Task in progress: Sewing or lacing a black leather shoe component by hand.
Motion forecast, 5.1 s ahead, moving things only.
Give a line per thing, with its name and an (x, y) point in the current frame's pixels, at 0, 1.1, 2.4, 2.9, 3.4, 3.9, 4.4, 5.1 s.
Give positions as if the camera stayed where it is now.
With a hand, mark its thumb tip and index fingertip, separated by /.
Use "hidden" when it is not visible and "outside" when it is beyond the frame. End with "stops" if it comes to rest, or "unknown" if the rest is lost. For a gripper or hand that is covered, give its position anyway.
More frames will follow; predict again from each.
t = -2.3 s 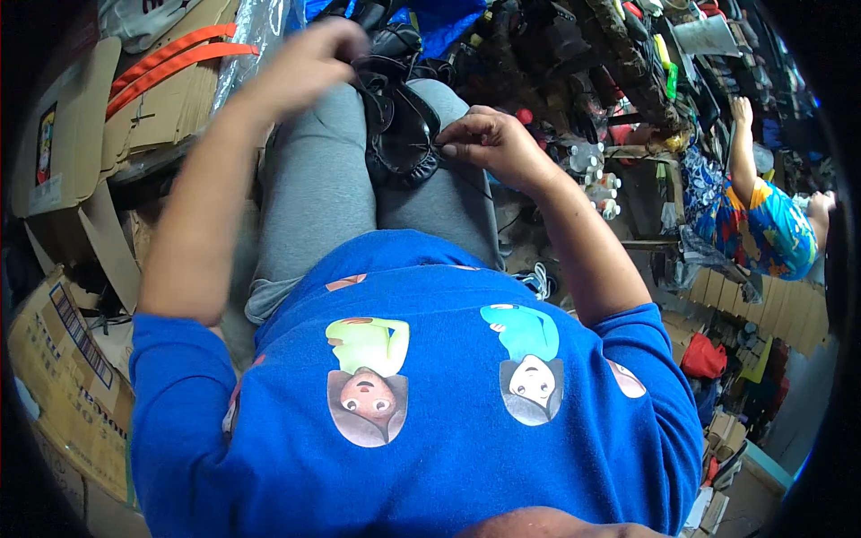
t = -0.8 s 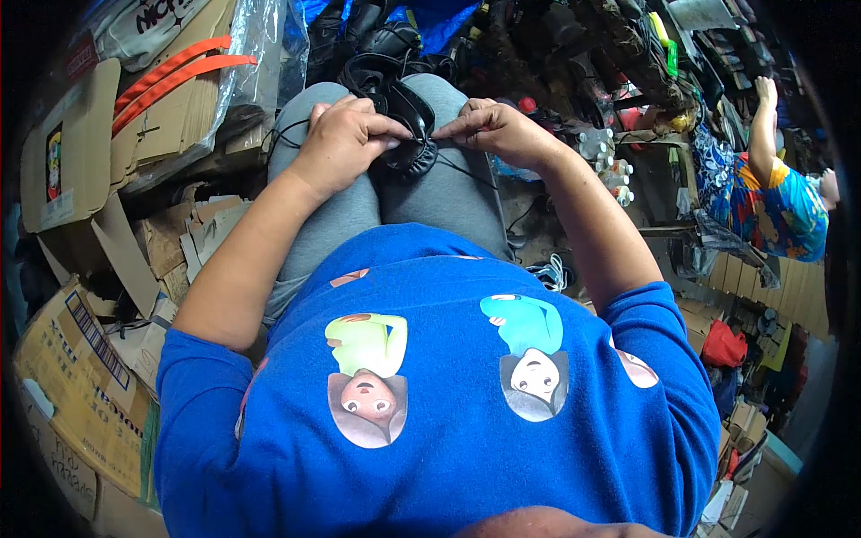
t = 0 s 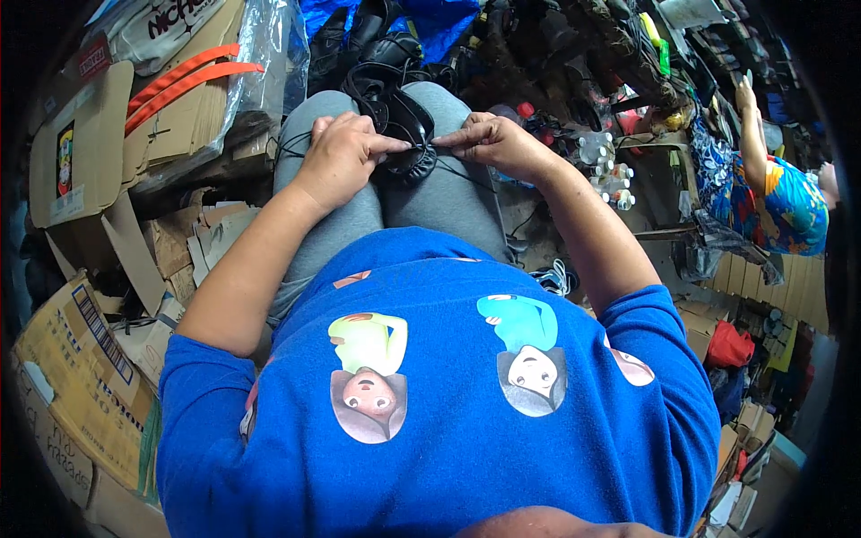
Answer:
black leather shoe upper: (402, 124) (399, 118) (393, 127) (393, 127) (393, 127) (399, 152) stops
black sewing thread with needles: (455, 169) (446, 147) (429, 131) (433, 139) (442, 143) (428, 134) (429, 142) (417, 139)
left hand: (376, 157)/(402, 146) (386, 144)/(387, 138) (244, 160)/(243, 154) (244, 171)/(244, 163) (223, 134)/(226, 111) (410, 137)/(410, 128) (406, 151)/(419, 141) (400, 134)/(404, 113)
right hand: (456, 158)/(437, 143) (458, 140)/(463, 136) (548, 99)/(540, 97) (530, 152)/(522, 144) (568, 181)/(564, 170) (443, 136)/(436, 126) (448, 153)/(436, 142) (441, 148)/(431, 141)

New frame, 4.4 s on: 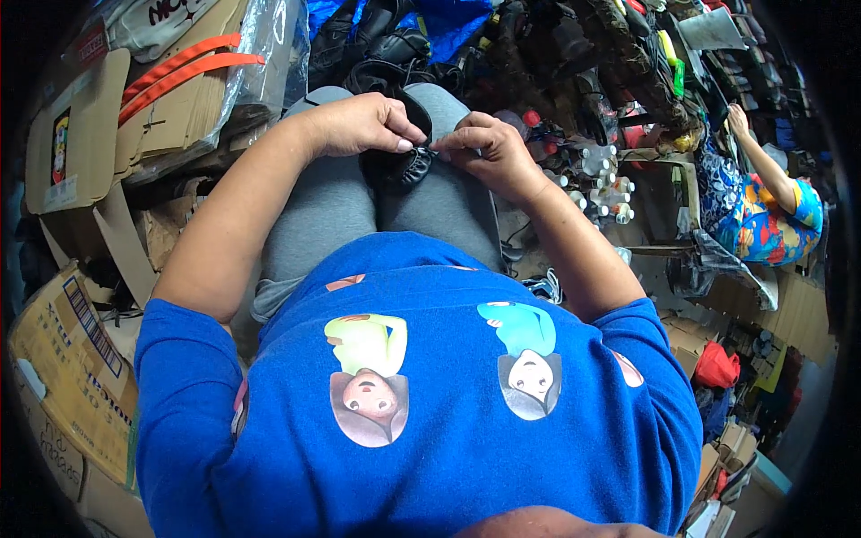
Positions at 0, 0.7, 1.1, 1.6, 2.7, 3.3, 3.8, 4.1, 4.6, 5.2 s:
black leather shoe upper: (406, 159) (400, 158) (391, 130) (391, 130) (358, 89) (371, 75) (383, 93) (385, 99) (394, 104) (383, 106)
black sewing thread with needles: (430, 148) (419, 144) (437, 140) (441, 143) (385, 137) (384, 121) (394, 134) (392, 144) (397, 150) (391, 144)
left hand: (407, 156)/(421, 145) (402, 137)/(407, 116) (289, 116)/(293, 105) (273, 78)/(292, 105) (300, 80)/(292, 78) (302, 66)/(299, 57) (360, 86)/(354, 84) (353, 101)/(343, 87) (342, 122)/(358, 107) (318, 125)/(344, 110)
right hand: (450, 160)/(438, 149) (442, 155)/(433, 146) (633, 145)/(616, 127) (536, 177)/(543, 185) (410, 141)/(433, 107) (410, 126)/(428, 142) (415, 137)/(434, 147) (411, 147)/(430, 146) (414, 141)/(430, 142) (416, 139)/(435, 142)

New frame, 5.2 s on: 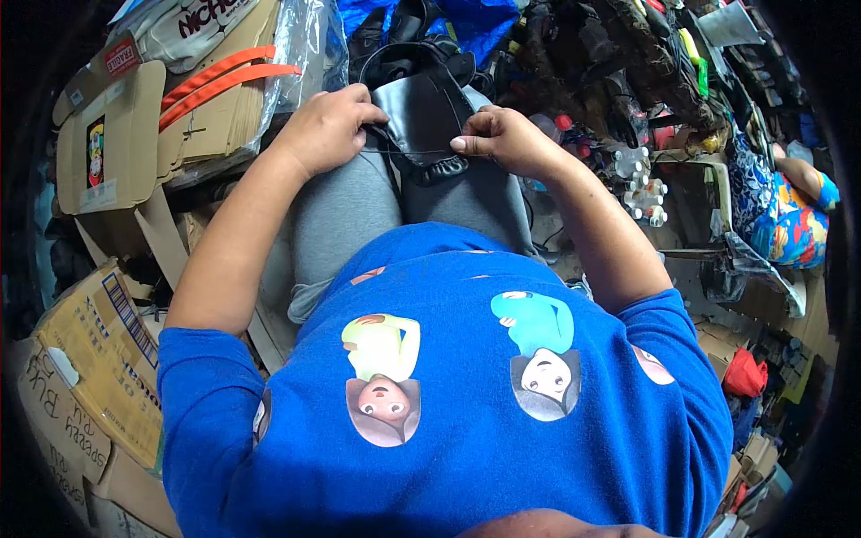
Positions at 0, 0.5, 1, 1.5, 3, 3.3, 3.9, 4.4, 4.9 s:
black leather shoe upper: (418, 114) (416, 113) (414, 117) (422, 149) (416, 137) (416, 137) (417, 138) (430, 147) (424, 123)
black sewing thread with needles: (428, 151) (424, 159) (422, 145) (458, 146) (448, 143) (447, 144) (450, 143) (460, 145) (445, 147)
left hand: (357, 133)/(381, 118) (353, 129)/(380, 113) (138, 70)/(144, 54) (449, 131)/(442, 118) (432, 133)/(450, 130) (432, 133)/(450, 131) (434, 133)/(451, 130) (446, 146)/(463, 136) (408, 104)/(426, 90)
right hand: (452, 146)/(470, 148) (445, 146)/(459, 141) (442, 140)/(453, 135) (470, 158)/(494, 160) (488, 138)/(475, 133) (486, 143)/(473, 135) (482, 141)/(466, 131) (488, 143)/(475, 138) (478, 153)/(465, 143)

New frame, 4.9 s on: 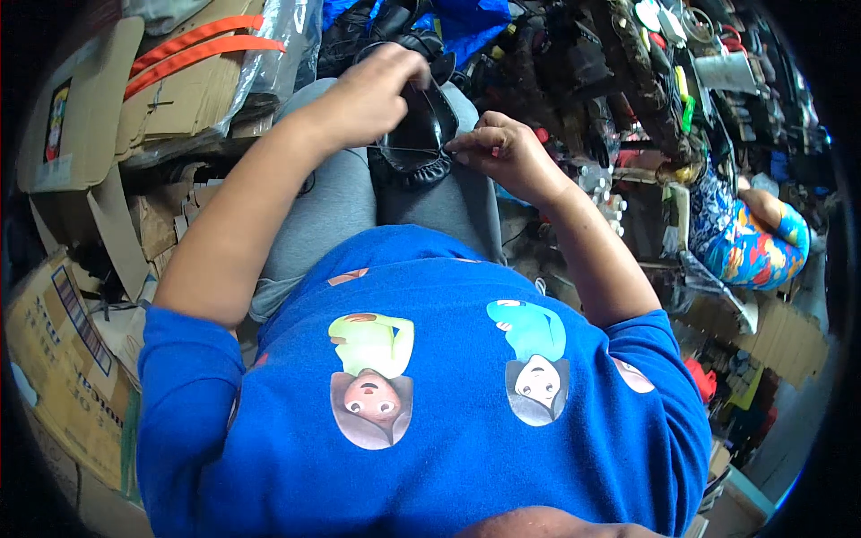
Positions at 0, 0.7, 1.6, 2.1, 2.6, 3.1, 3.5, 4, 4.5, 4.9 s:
black leather shoe upper: (414, 124) (412, 115) (412, 113) (413, 113) (412, 111) (411, 108) (413, 114) (413, 111) (410, 104) (383, 122)
black sewing thread with needles: (428, 149) (426, 156) (447, 159) (448, 160) (442, 156) (434, 153) (449, 157) (461, 160) (443, 169) (438, 141)
left hand: (398, 100)/(420, 88) (380, 164)/(387, 158) (380, 158)/(404, 151) (393, 158)/(410, 152) (399, 162)/(407, 148) (413, 164)/(412, 149) (396, 163)/(395, 160) (405, 161)/(410, 157) (397, 160)/(406, 156) (305, 178)/(322, 167)
right hand: (460, 160)/(449, 148) (475, 172)/(449, 153) (466, 151)/(446, 148) (473, 159)/(445, 150) (457, 162)/(441, 143) (447, 160)/(437, 146) (461, 163)/(463, 157) (498, 154)/(501, 151) (464, 159)/(463, 156) (534, 155)/(534, 153)

